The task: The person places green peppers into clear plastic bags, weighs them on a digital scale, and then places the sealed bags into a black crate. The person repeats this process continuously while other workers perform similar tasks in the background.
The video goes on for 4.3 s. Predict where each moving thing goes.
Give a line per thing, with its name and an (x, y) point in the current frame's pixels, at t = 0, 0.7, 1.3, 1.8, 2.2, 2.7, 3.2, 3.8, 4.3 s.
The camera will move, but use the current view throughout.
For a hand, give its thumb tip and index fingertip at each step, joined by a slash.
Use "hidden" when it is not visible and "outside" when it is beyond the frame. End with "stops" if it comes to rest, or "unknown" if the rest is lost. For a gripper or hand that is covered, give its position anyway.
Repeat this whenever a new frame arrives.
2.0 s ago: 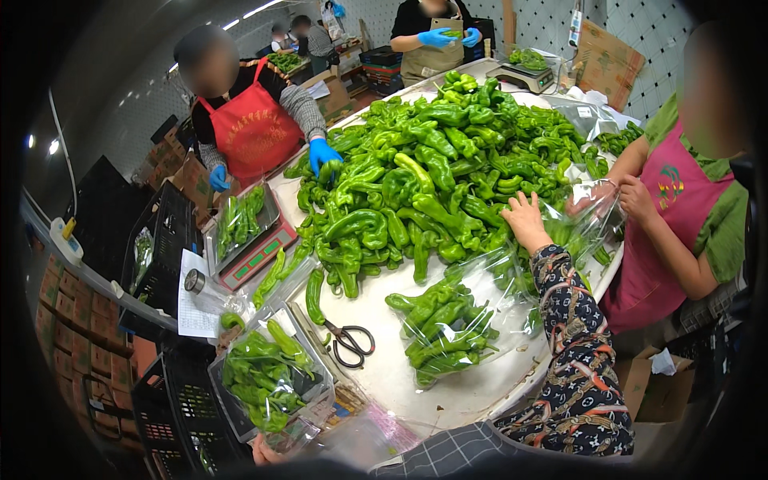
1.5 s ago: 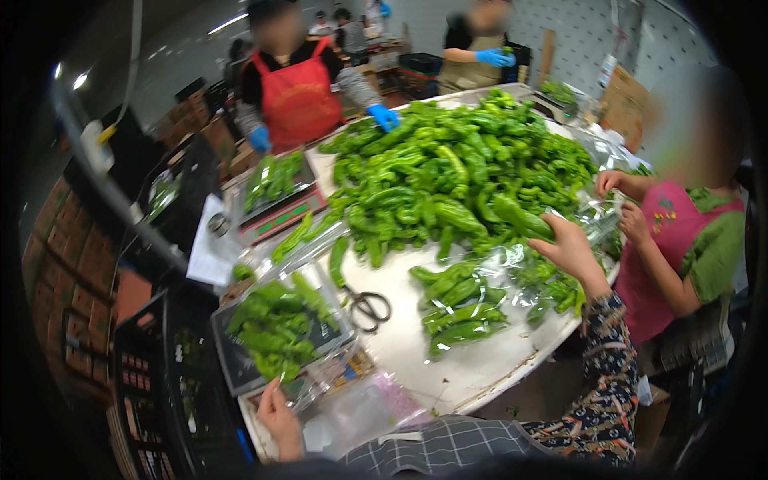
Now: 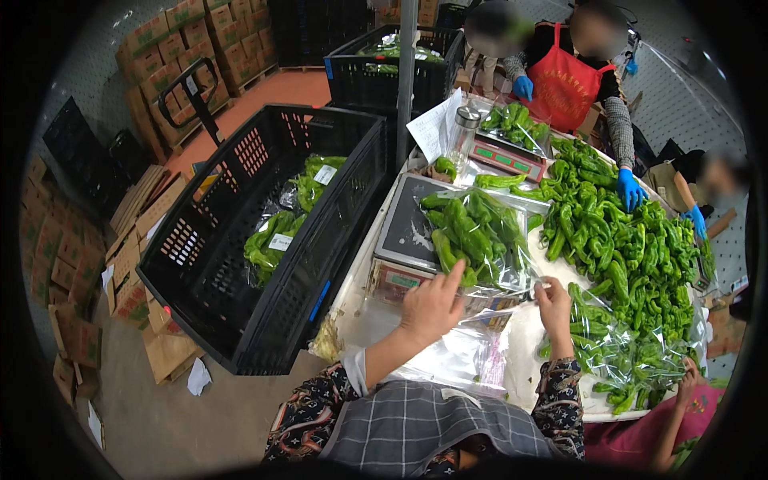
clear bag of green peppers: (478, 238) (497, 274) (482, 223) (481, 219) (472, 217) (468, 224) (469, 225) (474, 229) (465, 231)
left hand: (464, 300)/(461, 261) (438, 182)/(452, 178) (411, 258)/(411, 235) (420, 267)/(422, 235) (415, 269)/(419, 237) (417, 262)/(415, 225) (399, 256)/(400, 233) (437, 261)/(443, 250) (417, 253)/(423, 246)
right hand: (536, 286)/(538, 281) (587, 216)/(580, 226) (532, 283)/(534, 265) (437, 275)/(444, 263) (425, 292)/(427, 284) (440, 309)/(446, 307) (652, 263)/(659, 254) (509, 314)/(519, 280) (500, 324)/(504, 314)

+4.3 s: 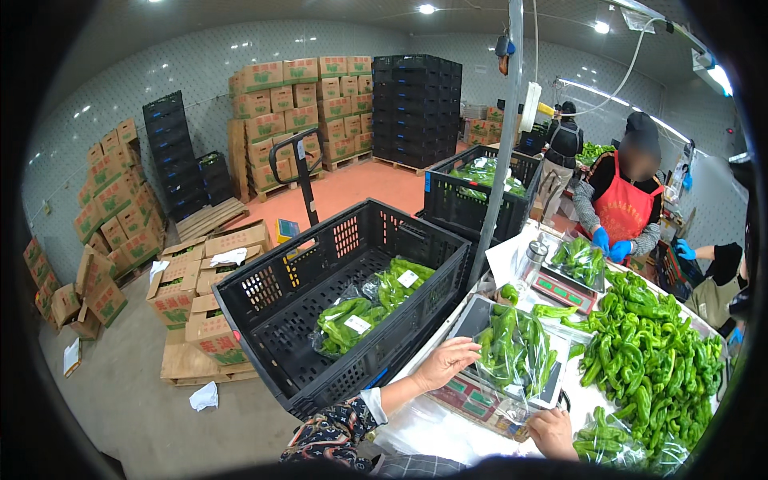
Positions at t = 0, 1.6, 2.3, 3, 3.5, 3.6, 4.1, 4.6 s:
clear bag of green peppers: (516, 350) (508, 364) (481, 338) (307, 334) (320, 362) (318, 365) (339, 342) (333, 368)
left hand: (473, 361)/(479, 356) (498, 355)/(472, 347) (424, 381)/(433, 344) (292, 347)/(293, 332) (284, 354)/(285, 340) (281, 356)/(281, 343) (295, 348)/(295, 338) (291, 353)/(293, 344)
right hand: (525, 433)/(531, 425) (539, 384)/(553, 379) (548, 335)/(539, 313) (314, 356)/(312, 337) (301, 385)/(296, 374) (301, 379)/(298, 368) (338, 336)/(356, 322) (332, 365)/(354, 348)

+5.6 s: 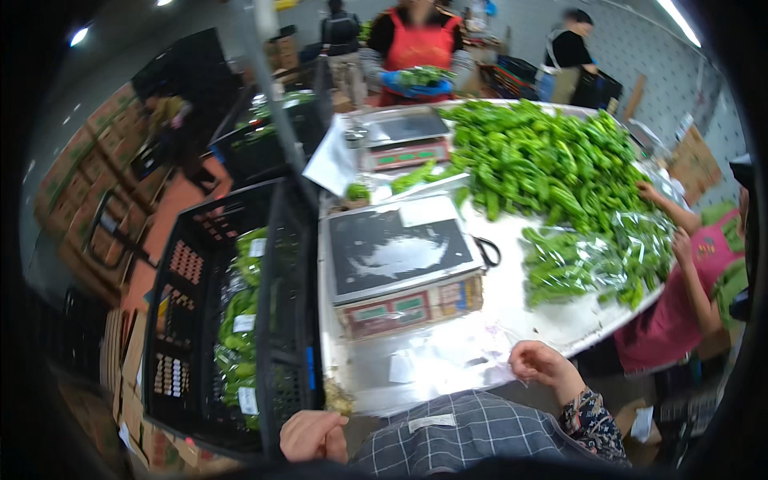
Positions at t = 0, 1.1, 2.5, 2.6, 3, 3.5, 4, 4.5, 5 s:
clear bag of green peppers: (566, 264) (562, 257) (382, 235) (382, 235) (382, 235) (384, 243) (397, 244) (426, 254) (408, 229)
left hand: (337, 424)/(335, 415) (462, 343)/(462, 335) (433, 362)/(434, 355) (432, 361)/(434, 353) (423, 361)/(423, 354) (428, 305)/(376, 278) (360, 300)/(355, 280) (324, 182)/(337, 173) (373, 310)/(352, 282)
right hand: (538, 351)/(512, 362) (604, 220)/(601, 228) (539, 281)/(542, 271) (520, 275)/(521, 257) (432, 293)/(428, 290) (471, 238)/(475, 220) (470, 255)/(470, 263) (485, 150)/(482, 156) (484, 264)/(482, 258)

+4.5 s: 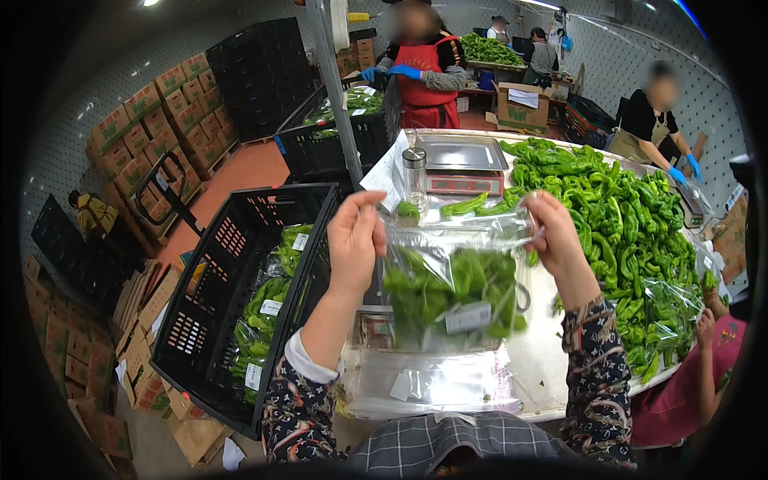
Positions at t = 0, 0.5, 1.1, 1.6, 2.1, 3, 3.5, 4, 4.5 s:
clear bag of green peppers: (454, 288) (446, 258) (441, 250) (442, 255) (443, 261) (438, 262) (439, 264) (442, 277) (437, 286)
left hand: (370, 204)/(385, 197) (393, 326)/(382, 295) (392, 317)/(388, 288) (396, 317)/(390, 283) (404, 326)/(392, 293) (389, 332)/(379, 301) (405, 329)/(407, 303) (373, 266)/(387, 272) (396, 285)/(382, 283)
right hand: (530, 199)/(526, 205) (509, 308)/(509, 300) (399, 343)/(402, 339) (407, 338)/(408, 332) (491, 319)/(493, 320) (580, 277)/(581, 286) (512, 314)/(495, 304) (512, 263)/(508, 281) (489, 297)/(492, 296)

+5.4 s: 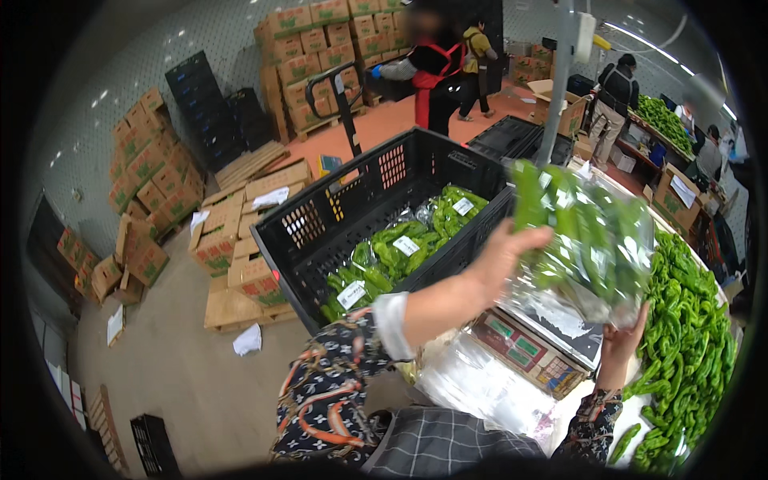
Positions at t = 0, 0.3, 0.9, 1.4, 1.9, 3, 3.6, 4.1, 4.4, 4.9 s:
clear bag of green peppers: (582, 240) (452, 170) (421, 196) (416, 205) (420, 203) (424, 202) (445, 195) (488, 218) stops
empty clear plastic bag: hidden hidden hidden hidden hidden hidden (500, 400) (501, 388) (664, 323) (653, 382)
left hand: (539, 226)/(550, 219) (441, 168)/(424, 154) (404, 205)/(422, 200) (384, 213)/(377, 203) (404, 201)/(374, 207) (389, 210)/(379, 202) (425, 199)/(428, 182) (504, 285)/(520, 255) (559, 363)/(577, 342) (603, 396)/(607, 360)
right hand: (644, 313)/(631, 296) (616, 326)/(602, 319) (597, 388)/(593, 387) (608, 454)/(605, 453) (611, 430)/(608, 431) outside (564, 473)/(573, 470) (536, 409)/(538, 407) (659, 382)/(654, 388) (634, 414)/(631, 422)

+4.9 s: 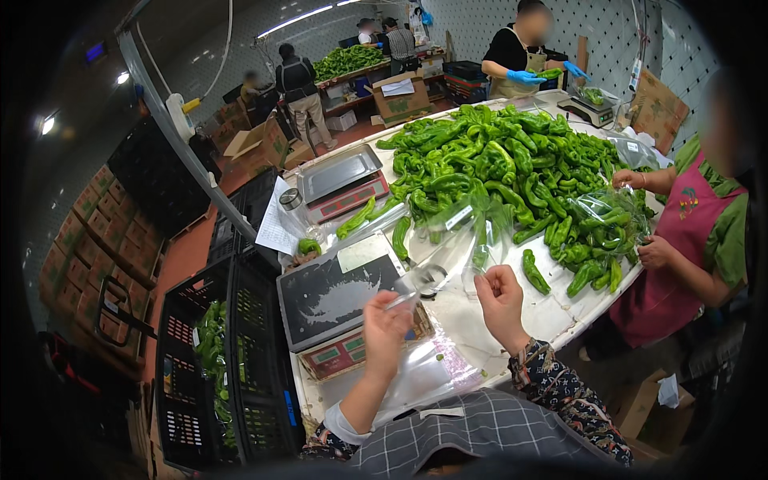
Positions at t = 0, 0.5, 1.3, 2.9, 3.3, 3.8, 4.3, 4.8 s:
clear bag of green peppers: (610, 216) (610, 216) (610, 216) (572, 271) (379, 252) (357, 286) stops
empty clear plastic bag: (456, 246) (421, 272) (415, 323) (372, 325) (230, 358) (239, 369) (255, 332) (458, 325)
left hand: (415, 316)/(393, 290) (395, 310)/(383, 288) (425, 330)/(421, 316) (336, 316)/(336, 319) (218, 388)/(225, 383) (221, 403)/(219, 402) (215, 375)/(208, 377) (487, 362)/(492, 346)
right hand: (473, 280)/(481, 284) (446, 331)/(458, 315) (443, 320)/(431, 326) (565, 228)/(566, 232) (400, 196)/(400, 204) (427, 328)/(429, 324) (470, 355)/(477, 350) (506, 347)/(504, 313)

